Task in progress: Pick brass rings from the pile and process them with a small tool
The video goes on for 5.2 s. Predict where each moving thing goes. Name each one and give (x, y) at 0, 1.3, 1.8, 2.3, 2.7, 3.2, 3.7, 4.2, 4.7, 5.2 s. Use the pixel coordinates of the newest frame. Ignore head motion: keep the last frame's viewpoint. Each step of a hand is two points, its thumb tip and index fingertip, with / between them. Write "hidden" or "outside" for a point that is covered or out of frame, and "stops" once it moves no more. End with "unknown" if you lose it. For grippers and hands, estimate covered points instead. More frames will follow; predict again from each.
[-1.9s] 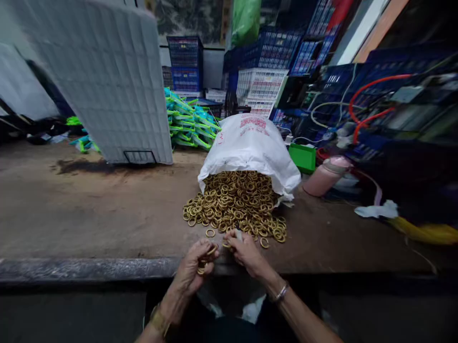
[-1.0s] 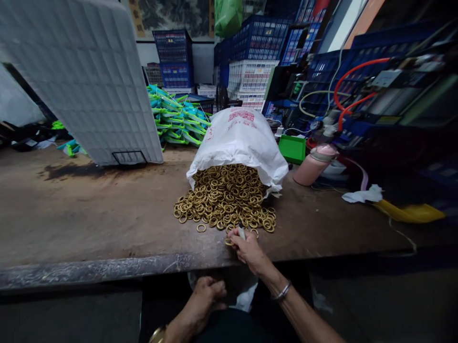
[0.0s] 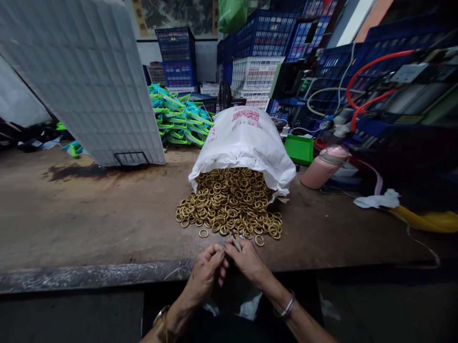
small knife with white handle: (236, 244) (261, 241) (249, 244) (239, 238) (240, 247) (238, 249) (240, 255) (226, 258) (235, 235) (246, 245)
brass ring: (223, 249) (226, 257) hidden hidden hidden hidden hidden hidden (204, 275) hidden
brass ring: hidden hidden (239, 248) (228, 250) (227, 251) (223, 255) (227, 256) (221, 260) (211, 258) hidden
right hand: (224, 244)/(227, 252) (263, 242)/(261, 238) (240, 240)/(240, 244) (227, 239)/(225, 243) (230, 244)/(232, 253) (225, 250)/(228, 258) (232, 253)/(230, 259) (237, 259)/(229, 254) (239, 239)/(237, 234) (235, 245)/(236, 246)

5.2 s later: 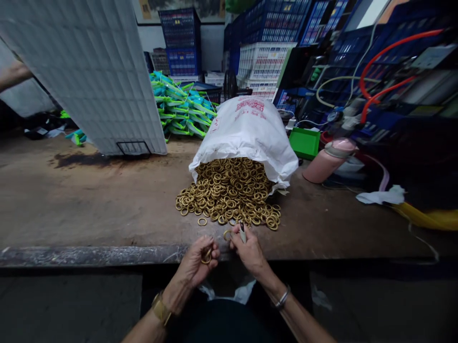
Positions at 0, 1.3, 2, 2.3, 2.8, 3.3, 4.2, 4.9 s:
small knife with white handle: (243, 233) (224, 246) (226, 220) (227, 219) (231, 217) (240, 222) (232, 229) (223, 240)
brass ring: (228, 235) (216, 244) (214, 250) (208, 244) hidden hidden hidden hidden
brass ring: hidden hidden hidden hidden hidden (229, 226) (219, 237) (213, 241)
left hand: (214, 237)/(209, 242) (218, 241)/(214, 250) (211, 242)/(212, 255) (207, 237)/(214, 241) (200, 228)/(205, 236) (204, 227)/(205, 231) (218, 236)/(216, 246) (217, 236)/(214, 244)
right hand: (232, 233)/(233, 235) (229, 252)/(221, 250) (236, 224)/(229, 220) (237, 223)/(230, 219) (236, 220)/(229, 219) (229, 221)/(231, 226) (221, 232)/(223, 236) (229, 246)/(220, 243)

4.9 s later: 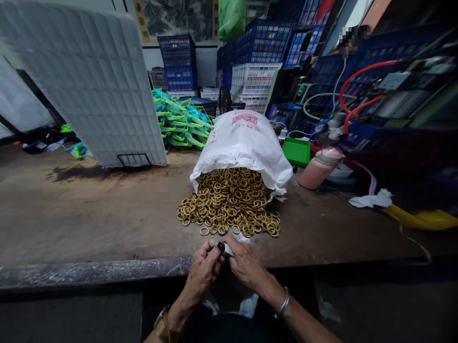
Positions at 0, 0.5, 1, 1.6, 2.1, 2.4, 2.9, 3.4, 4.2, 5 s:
small knife with white handle: (226, 249) (238, 235) (234, 243) (238, 239) (233, 244) (234, 240) (235, 239) (225, 252) (226, 230) (233, 239)
brass ring: hidden hidden hidden (234, 244) (221, 247) (221, 248) (222, 249) (215, 252) hidden hidden
left hand: (221, 244)/(218, 253) (220, 250)/(222, 262) (211, 247)/(214, 248) (219, 246)/(218, 247) (221, 249)/(222, 254) (223, 249)/(224, 258) (220, 248)/(220, 257) (220, 246)/(216, 255) (210, 248)/(212, 245) (219, 243)/(218, 251)
right hand: (233, 255)/(223, 252) (244, 239)/(238, 235) (243, 247)/(235, 242) (239, 241)/(238, 241) (225, 244)/(228, 250) (224, 243)/(227, 250) (227, 240)/(227, 248) (233, 258)/(223, 254) (231, 233)/(227, 232) (223, 239)/(224, 245)

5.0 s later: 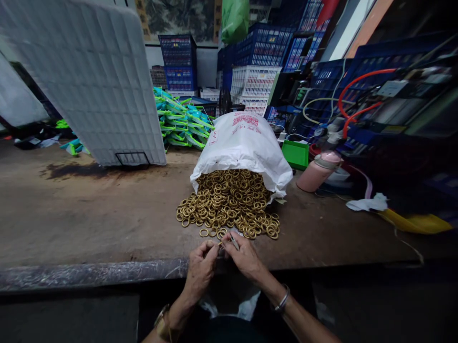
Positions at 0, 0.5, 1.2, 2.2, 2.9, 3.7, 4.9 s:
small knife with white handle: (233, 241) (234, 240) (229, 246) (232, 236) (235, 245) (228, 253) (224, 231)
brass ring: (220, 244) (221, 249) (226, 261) hidden hidden hidden hidden
brass ring: hidden hidden (222, 235) (223, 233) (222, 249) (219, 252) hidden
left hand: (220, 245)/(219, 253) (221, 248)/(220, 257) (226, 262)/(226, 272) unknown
right hand: (224, 241)/(224, 247) (225, 238)/(226, 248) (237, 254)/(227, 248) (229, 237)/(226, 238) (226, 244)/(228, 251) (230, 258)/(226, 260) (231, 239)/(227, 231)

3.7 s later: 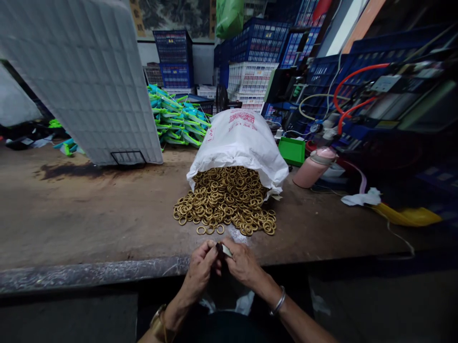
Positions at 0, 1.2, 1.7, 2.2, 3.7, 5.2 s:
small knife with white handle: (225, 250) (221, 228) (223, 242) (226, 239) (223, 251) (212, 229)
brass ring: hidden hidden (214, 241) (217, 245) (215, 251) (198, 257)
left hand: (218, 247)/(219, 254) (208, 247)/(209, 244) (217, 242)/(215, 244) unknown
right hand: (227, 255)/(222, 257) (228, 236)/(224, 229) (227, 249)/(221, 242) (222, 242)/(226, 247) (232, 258)/(222, 255) (218, 234)/(214, 229)

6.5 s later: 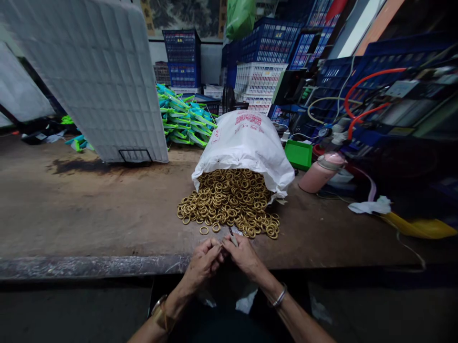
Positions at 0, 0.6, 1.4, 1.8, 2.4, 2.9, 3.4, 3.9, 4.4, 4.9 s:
small knife with white handle: (233, 237) (227, 250) (219, 227) (220, 227) (232, 243) (232, 237) (231, 239) (223, 249) (224, 233) (217, 230)
brass ring: (220, 245) (218, 249) (209, 251) hidden hidden hidden hidden hidden hidden hidden
brass ring: hidden hidden hidden (217, 232) (220, 244) (220, 244) (219, 245) (216, 248) (218, 251) (205, 257)
left hand: (221, 244)/(220, 254) (221, 245)/(218, 251) (209, 248)/(213, 253) (207, 241)/(207, 247) (221, 242)/(219, 251) (222, 246)/(224, 254) (220, 243)/(219, 254) (221, 243)/(217, 250) (215, 249)/(215, 257) (208, 246)/(208, 247)
right hand: (223, 240)/(226, 250) (231, 257)/(224, 256) (220, 229)/(222, 227) (226, 230)/(220, 228) (224, 241)/(220, 241) (223, 238)/(224, 250) (222, 239)/(222, 248) (229, 254)/(221, 252) (231, 239)/(226, 236) (224, 234)/(220, 228)

